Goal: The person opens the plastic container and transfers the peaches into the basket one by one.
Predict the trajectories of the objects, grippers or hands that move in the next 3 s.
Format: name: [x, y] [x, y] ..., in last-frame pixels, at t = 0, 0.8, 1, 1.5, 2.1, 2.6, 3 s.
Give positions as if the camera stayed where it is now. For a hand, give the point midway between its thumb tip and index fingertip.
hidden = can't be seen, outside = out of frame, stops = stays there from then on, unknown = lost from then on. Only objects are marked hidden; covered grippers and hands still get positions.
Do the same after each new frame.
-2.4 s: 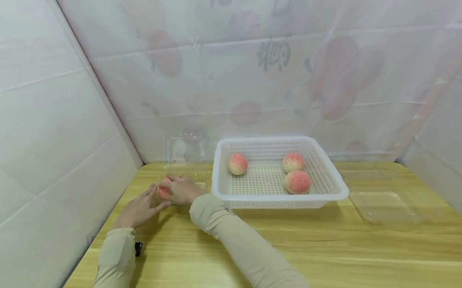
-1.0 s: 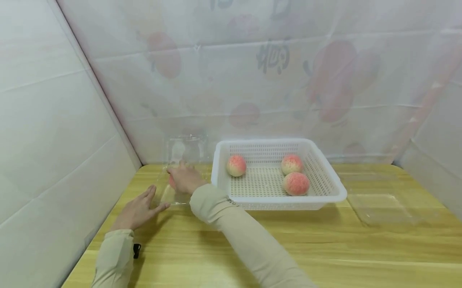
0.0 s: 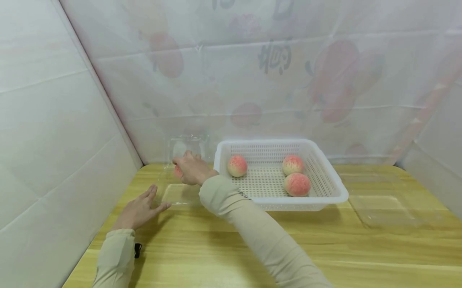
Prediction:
pink and yellow peach: [186, 170] [196, 161] [199, 159] [207, 158] [214, 156] [219, 156] [225, 157]
right hand: [184, 171] [195, 160] [199, 158] [206, 156] [215, 156] [219, 156] [225, 157]

